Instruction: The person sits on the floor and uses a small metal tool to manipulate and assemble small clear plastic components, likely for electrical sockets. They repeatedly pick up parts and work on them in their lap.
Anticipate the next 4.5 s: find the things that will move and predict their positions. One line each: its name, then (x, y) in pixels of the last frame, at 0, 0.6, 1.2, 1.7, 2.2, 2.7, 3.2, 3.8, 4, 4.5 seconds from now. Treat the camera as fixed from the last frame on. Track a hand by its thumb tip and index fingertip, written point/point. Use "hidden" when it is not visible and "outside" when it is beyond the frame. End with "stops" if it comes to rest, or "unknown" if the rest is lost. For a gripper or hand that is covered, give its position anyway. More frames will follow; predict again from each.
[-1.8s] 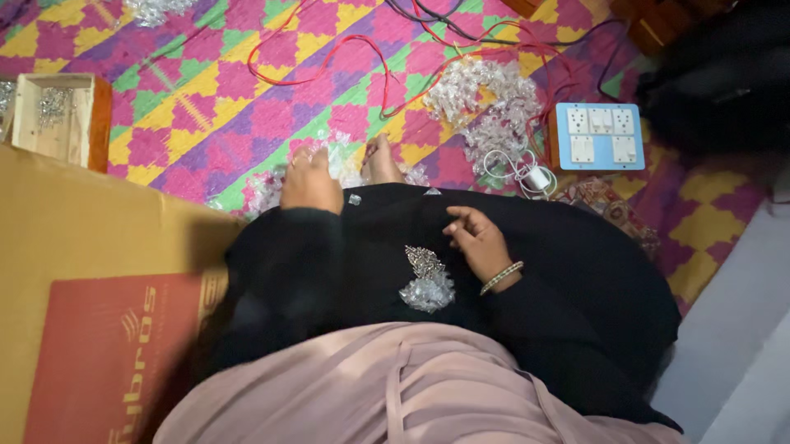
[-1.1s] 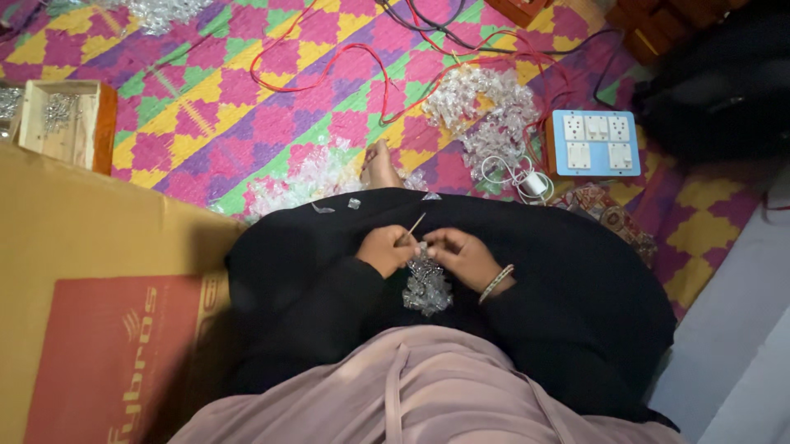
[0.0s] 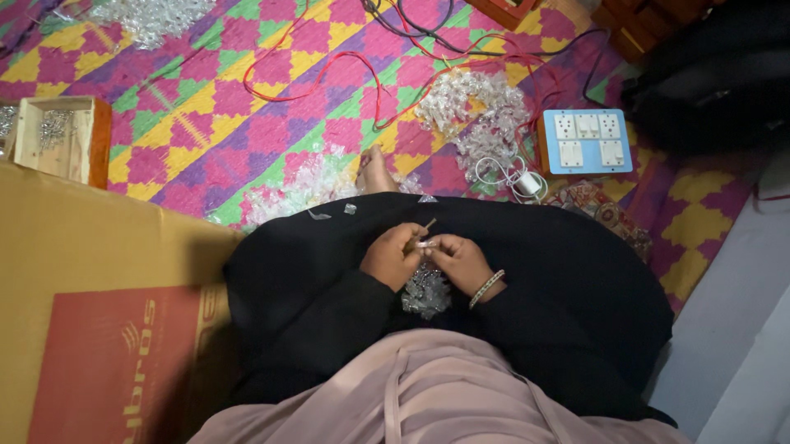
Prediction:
thin metal tool: (425, 228) (433, 240) (429, 248) (436, 235) (427, 235) (422, 234) (420, 235) (435, 244) (437, 245) (422, 251)
small clear plastic piece: (422, 245) (447, 228) hidden hidden hidden hidden hidden hidden hidden hidden
left hand: (421, 250)/(420, 232) (424, 253)/(428, 243) (424, 257)/(424, 256) (426, 249)/(422, 247) (424, 251)/(416, 243) (418, 250)/(412, 250) (417, 250)/(410, 248) (423, 254)/(417, 255) stops
right hand: (429, 252)/(425, 250) (453, 228)/(445, 230) (430, 248)/(429, 242) (436, 242)/(434, 245) (429, 266)/(428, 263) (432, 251)/(437, 261) (431, 255)/(436, 263) (431, 257)/(430, 258) (433, 258)/(430, 261) (431, 253)/(427, 252)

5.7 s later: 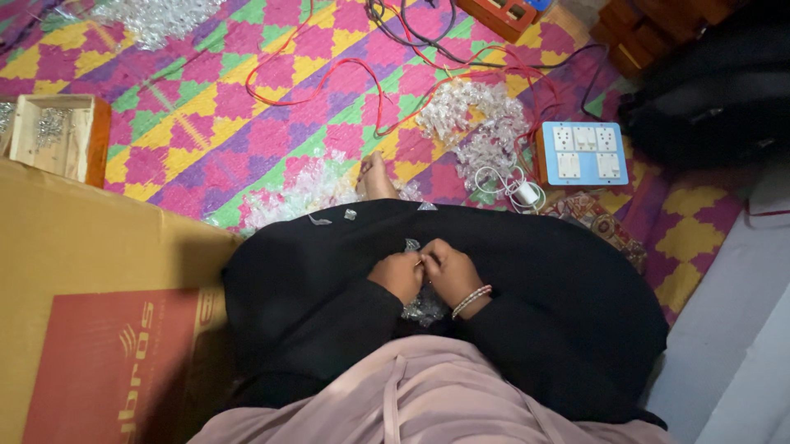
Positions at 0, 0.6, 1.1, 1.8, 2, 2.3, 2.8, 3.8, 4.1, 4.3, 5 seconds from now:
thin metal tool: (421, 258) (418, 236) (424, 246) (409, 237) (412, 236) (416, 236) (419, 239) (418, 224) (406, 214) (399, 206) (406, 224)
left hand: (421, 266)/(416, 263) (417, 250)/(411, 245) (421, 258)/(415, 260) (408, 252)/(403, 252) (403, 248)/(396, 248) (404, 248)/(396, 248) (415, 250)/(414, 245) (415, 234)/(409, 234) (371, 206)/(368, 198) (392, 218)/(392, 219) (373, 221)/(366, 216)
right hand: (424, 254)/(425, 254) (423, 254)/(426, 261) (424, 262)/(421, 256) (427, 247)/(426, 251) (427, 249)/(425, 257) (426, 258)/(430, 267) (432, 249)/(429, 246) (429, 259)/(426, 246) (423, 298)/(417, 277) (422, 300)/(415, 280) (430, 267)/(435, 269)

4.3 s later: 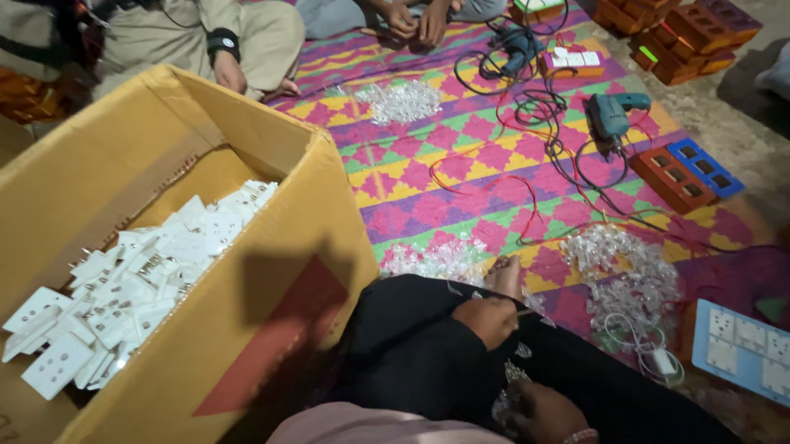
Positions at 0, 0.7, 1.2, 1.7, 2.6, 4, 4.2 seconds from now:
thin metal tool: (523, 313) (523, 334) (522, 348) (529, 358) (532, 376) (546, 365) (539, 369)
left hand: (514, 321)/(513, 322) (496, 317)/(491, 310) (518, 357)/(515, 353) (522, 374)/(529, 358) (536, 378)/(525, 376) (530, 372)/(524, 364) (523, 373)/(517, 366)
right hand: (514, 418)/(513, 394) (535, 386)/(538, 390) (536, 390)/(537, 381) (530, 381)/(529, 382) (530, 388)/(527, 385) (542, 370)/(543, 356) (538, 375)/(532, 379)

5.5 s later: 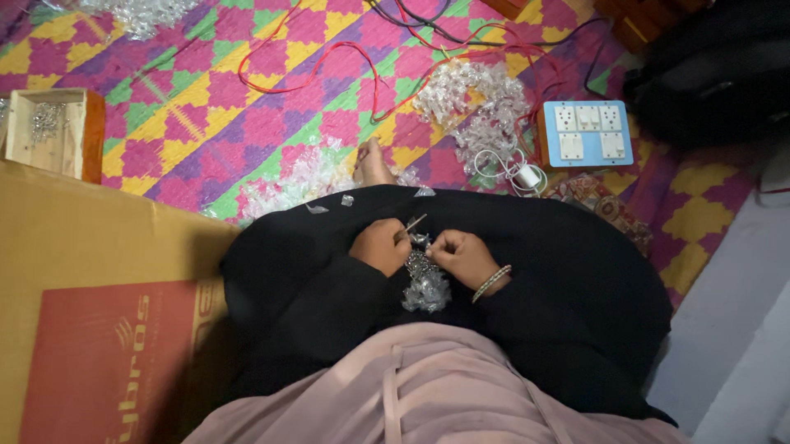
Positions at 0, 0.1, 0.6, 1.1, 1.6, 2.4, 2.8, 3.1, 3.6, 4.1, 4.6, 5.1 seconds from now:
thin metal tool: (412, 224) (412, 223) (417, 226) (415, 222) hidden hidden (422, 262) (432, 254) (416, 231) (409, 223) (425, 238) (426, 237)
small clear plastic piece: hidden hidden hidden hidden hidden hidden hidden hidden (425, 244) (421, 244) (422, 246) (440, 227)
left hand: (404, 236)/(398, 237) (404, 238)/(398, 238) (413, 247)/(409, 241) (418, 240)/(411, 241) (294, 171)/(288, 156) (305, 178)/(300, 169) (405, 267)/(403, 262) (414, 270)/(415, 264) (422, 249)/(419, 241) (415, 242)/(413, 242) (418, 251)/(416, 248) (419, 246)/(420, 237)
right hand: (430, 252)/(434, 256) (430, 251)/(434, 254) (431, 251)/(432, 251) (426, 248)/(423, 244) (447, 227)/(443, 221) (443, 226)/(443, 220) (451, 217)/(450, 208) (448, 224)/(447, 215) (429, 244)/(428, 248) (429, 244)/(429, 245) (429, 257)/(424, 253) (446, 222)/(438, 225)

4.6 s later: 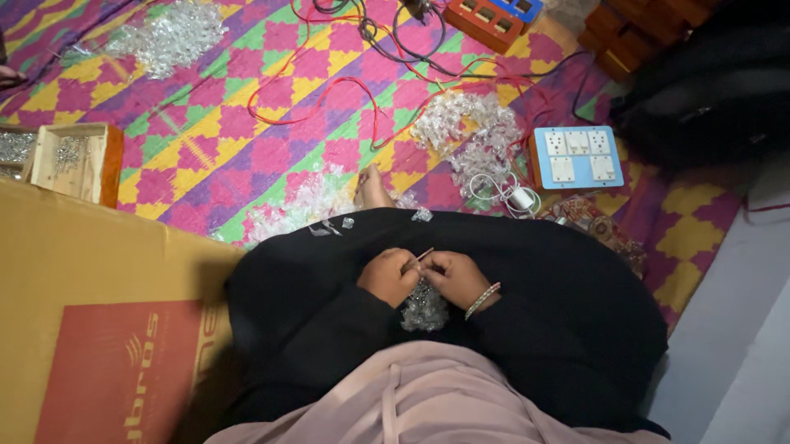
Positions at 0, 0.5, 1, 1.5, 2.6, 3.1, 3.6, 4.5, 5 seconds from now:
thin metal tool: (421, 257) (422, 256) (425, 261) (420, 265) (403, 226) hidden hidden (415, 258) (414, 258)
small clear plastic piece: (418, 265) (436, 247) (436, 250) hidden hidden hidden hidden hidden hidden
left hand: (415, 270)/(413, 267) (416, 265)/(416, 256) (419, 270)/(420, 264) (414, 274)/(413, 272) (404, 247)/(396, 241) (439, 292)/(431, 291) (330, 222)/(318, 206) (415, 262)/(406, 265) (413, 266)/(405, 265)
right hand: (425, 276)/(420, 272) (442, 242)/(434, 245) (437, 249)/(433, 249) (428, 262)/(425, 257) (410, 289)/(414, 292) (425, 276)/(422, 268) (428, 262)/(428, 258) (424, 260)/(420, 263) (420, 269)/(419, 267)

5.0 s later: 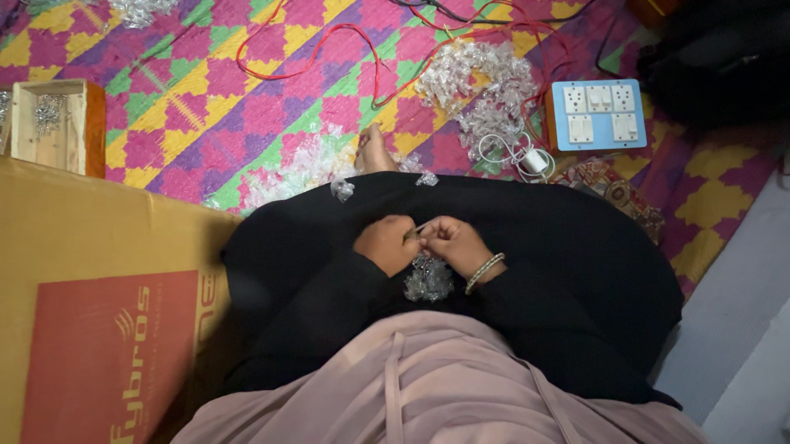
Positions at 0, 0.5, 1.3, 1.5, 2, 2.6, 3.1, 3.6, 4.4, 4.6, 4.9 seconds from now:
thin metal tool: (417, 229) (363, 189) (395, 213) (398, 217) (407, 220) (409, 222) (431, 250) (422, 233) (415, 239) (426, 228) (390, 207)
small clear plastic piece: hidden hidden (416, 231) (419, 234) (419, 240) (420, 243) (428, 234) (435, 225) hidden hidden hidden
left hand: (415, 238)/(407, 237) (348, 200)/(345, 196) (410, 235)/(407, 233) (410, 238)/(407, 236) (417, 240)/(415, 241) (416, 240)/(415, 239) (423, 258)/(418, 253) (418, 245)/(413, 237) (418, 243)/(412, 236) (417, 240)/(410, 236) (392, 216)/(384, 214)
right hand: (423, 240)/(422, 238) (454, 205)/(455, 193) (426, 238)/(422, 234) (427, 241)/(429, 239) (426, 240)/(423, 230) (426, 238)/(423, 238) (429, 253)/(429, 253) (442, 222)/(436, 223) (421, 237)/(421, 228) (425, 230)/(421, 231) (419, 247)/(424, 252)

